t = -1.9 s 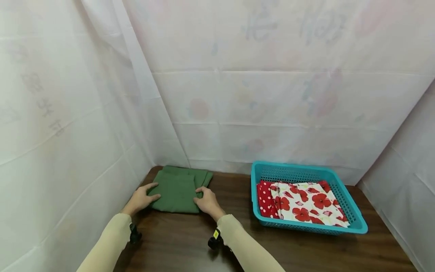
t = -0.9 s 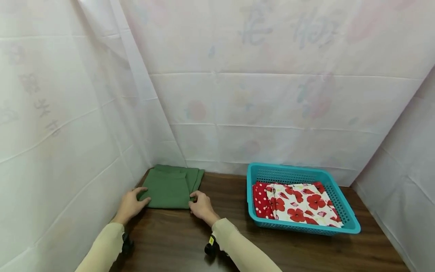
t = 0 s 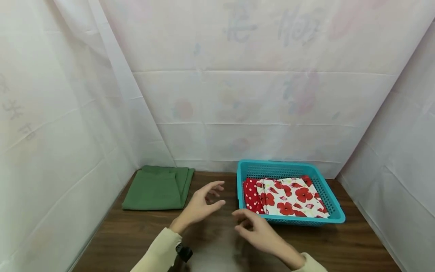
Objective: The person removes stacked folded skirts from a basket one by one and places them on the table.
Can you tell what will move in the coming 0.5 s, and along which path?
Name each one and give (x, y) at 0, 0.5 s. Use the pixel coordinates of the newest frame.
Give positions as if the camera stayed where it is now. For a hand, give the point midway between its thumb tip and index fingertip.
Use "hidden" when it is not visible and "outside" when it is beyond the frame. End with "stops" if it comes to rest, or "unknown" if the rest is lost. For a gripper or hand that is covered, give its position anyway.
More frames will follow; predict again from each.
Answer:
left hand: (219, 193) (255, 189)
right hand: (226, 222) (277, 194)

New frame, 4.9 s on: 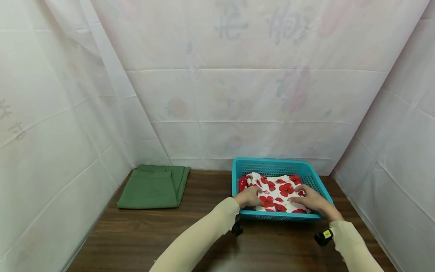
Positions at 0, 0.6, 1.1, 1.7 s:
right hand: (288, 196) (297, 201) (287, 195) (291, 198)

